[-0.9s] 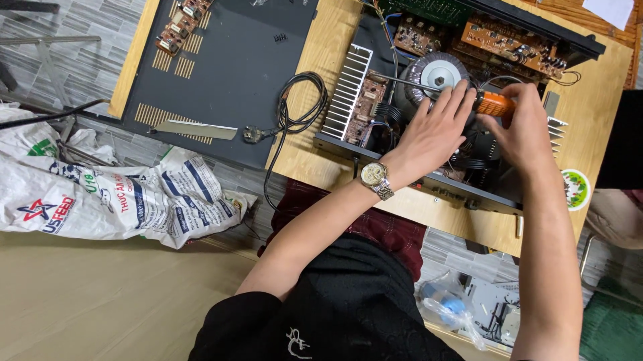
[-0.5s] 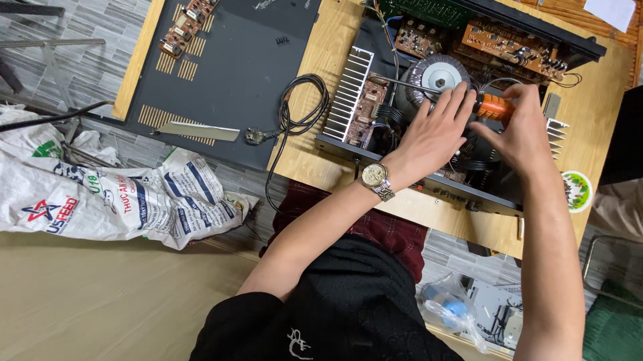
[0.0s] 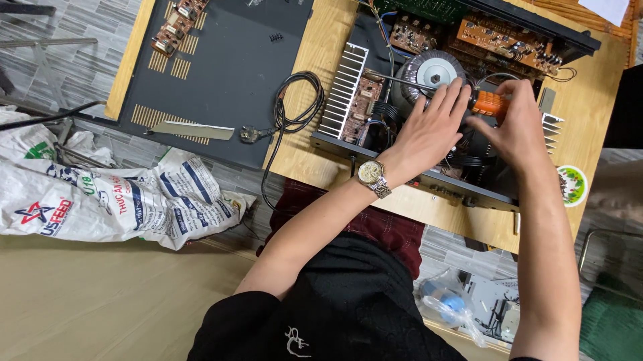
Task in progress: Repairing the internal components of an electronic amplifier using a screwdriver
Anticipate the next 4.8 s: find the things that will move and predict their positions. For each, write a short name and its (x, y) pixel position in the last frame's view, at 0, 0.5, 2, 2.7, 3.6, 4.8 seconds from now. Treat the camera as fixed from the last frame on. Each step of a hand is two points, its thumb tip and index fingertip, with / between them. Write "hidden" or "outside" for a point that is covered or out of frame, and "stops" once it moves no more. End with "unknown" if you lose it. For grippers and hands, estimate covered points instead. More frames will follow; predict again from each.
orange-handled screwdriver: (482, 102) (482, 101) (472, 147) (474, 152) (460, 174) (456, 180)
left hand: (457, 133)/(463, 85) (457, 133)/(463, 85) (457, 155)/(464, 131) (458, 159)/(456, 138) (443, 167)/(434, 153) (437, 174)/(430, 161)
right hand: (470, 120)/(502, 90) (473, 112)/(495, 102) (465, 159)/(474, 137) (472, 163)/(481, 145) (459, 196)/(461, 177) (456, 203)/(460, 186)

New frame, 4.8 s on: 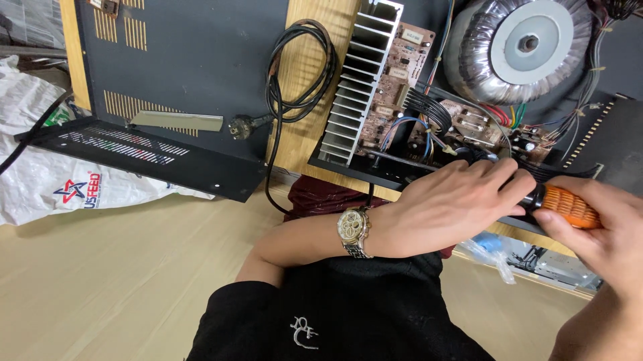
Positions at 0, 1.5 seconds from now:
right hand: (537, 216)/(556, 188) (539, 227)/(586, 179)

